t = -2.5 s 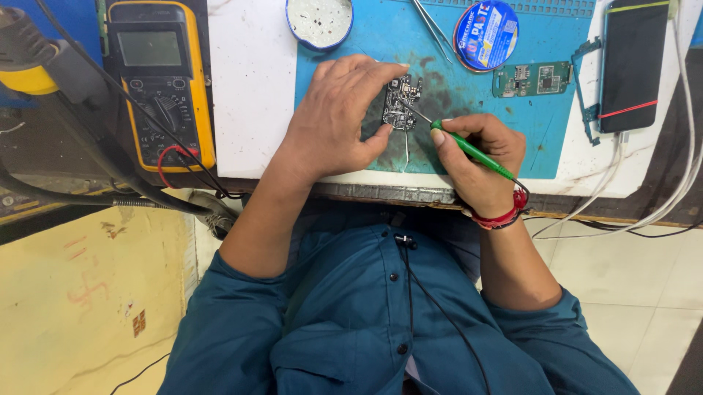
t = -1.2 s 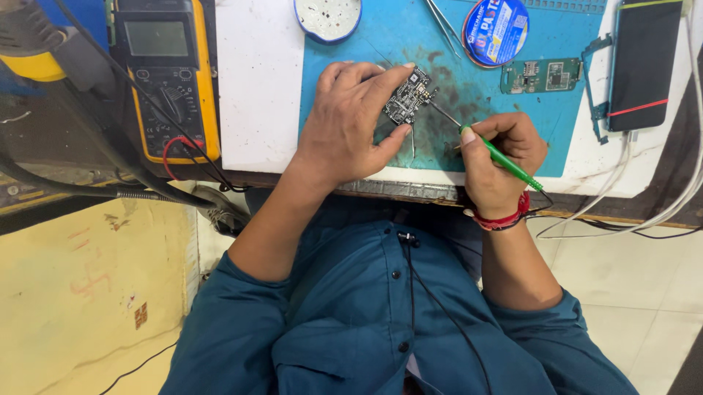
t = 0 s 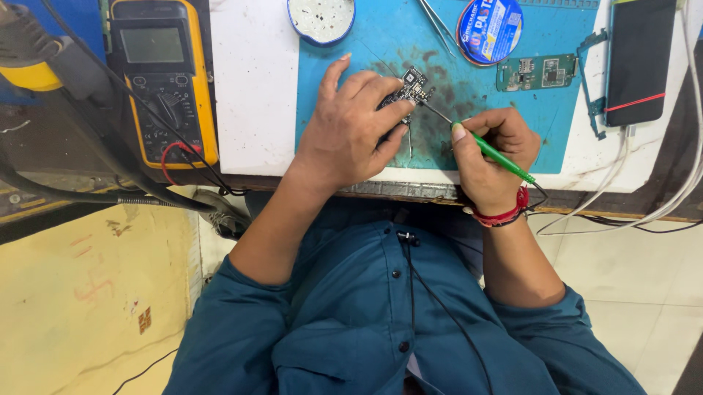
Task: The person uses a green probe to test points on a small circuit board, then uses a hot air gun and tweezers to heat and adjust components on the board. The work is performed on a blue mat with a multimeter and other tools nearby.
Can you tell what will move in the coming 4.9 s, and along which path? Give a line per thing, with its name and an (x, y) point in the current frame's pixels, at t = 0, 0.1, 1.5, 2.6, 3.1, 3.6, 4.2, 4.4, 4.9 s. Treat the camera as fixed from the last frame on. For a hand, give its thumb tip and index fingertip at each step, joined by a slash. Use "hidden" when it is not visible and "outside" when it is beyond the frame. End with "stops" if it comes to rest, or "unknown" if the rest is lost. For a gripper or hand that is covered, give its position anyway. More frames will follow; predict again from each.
green probe: (485, 147) (484, 147) (475, 153) stops
left hand: (402, 130)/(409, 105) (403, 131)/(409, 109) (391, 128)/(402, 111) stops
right hand: (460, 126)/(469, 127) (458, 126)/(467, 127) (448, 132)/(458, 134) stops

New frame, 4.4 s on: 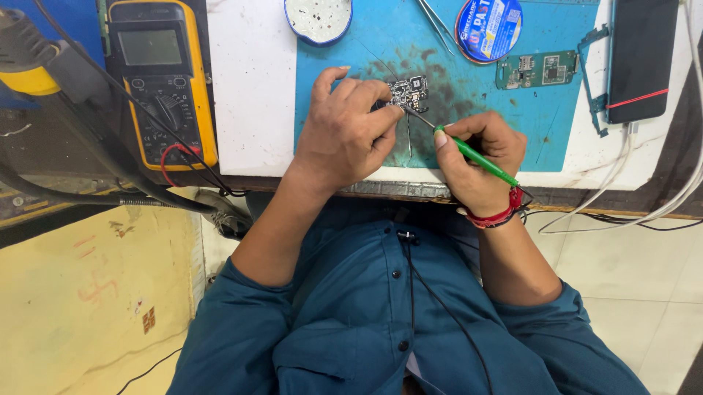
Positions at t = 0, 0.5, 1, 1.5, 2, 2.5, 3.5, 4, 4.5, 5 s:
green probe: (468, 150) (471, 151) (472, 150) (467, 150) (467, 152) (467, 151) (483, 144) (472, 151) (462, 149) (462, 149)
left hand: (390, 125)/(397, 114) (390, 125)/(397, 116) (391, 123)/(396, 114) (390, 119)/(393, 91) (389, 120)/(394, 92) (390, 119)/(393, 92) (381, 111)/(390, 85) (406, 136)/(399, 76) stops
right hand: (441, 132)/(451, 132) (443, 131)/(453, 132) (442, 130)/(453, 131) (440, 132)/(450, 133) (440, 134)/(450, 134) (441, 134)/(451, 135) (464, 126)/(473, 125) (447, 133)/(457, 134) (437, 134)/(446, 132) (435, 135)/(445, 133)

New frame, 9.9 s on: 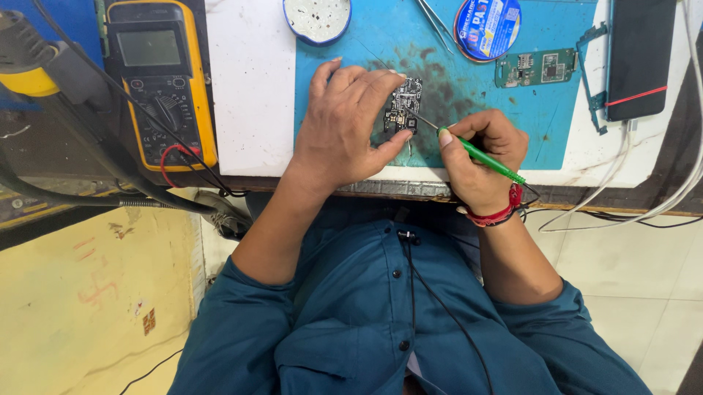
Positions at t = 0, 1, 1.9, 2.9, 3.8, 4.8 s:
right hand: (447, 132)/(456, 134) (458, 124)/(467, 124) (449, 128)/(460, 133) stops

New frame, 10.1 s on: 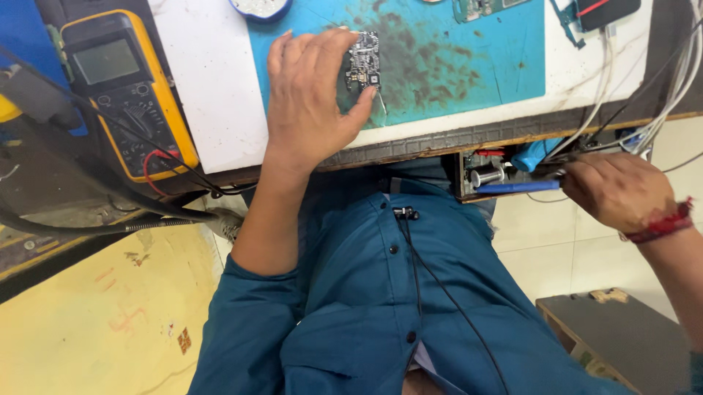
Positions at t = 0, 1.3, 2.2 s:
yellow and black hot air gun: (7, 106) (7, 106) outside
left hand: (369, 91)/(352, 37) (340, 112)/(317, 55) (53, 167)/(17, 163)
right hand: (566, 181)/(573, 168) (488, 183)/(488, 178) (503, 185)/(507, 188)

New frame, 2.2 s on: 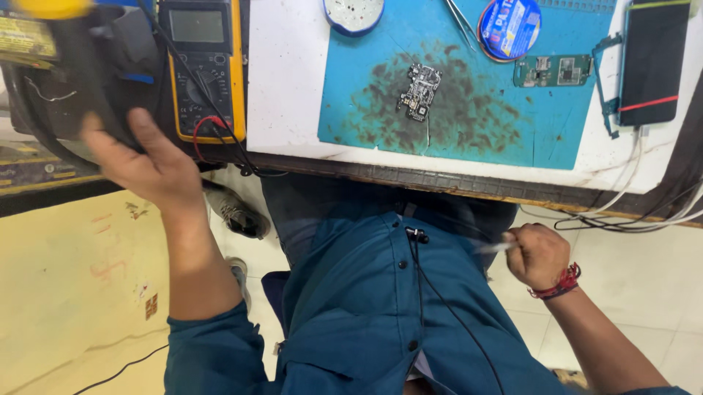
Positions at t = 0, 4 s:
yellow and black hot air gun: (55, 9) (415, 28)
long metal tweezers: (497, 247) (508, 105)
left hand: (128, 111)/(91, 97) outside
right hand: (510, 235)/(513, 238) (473, 102)/(479, 89)

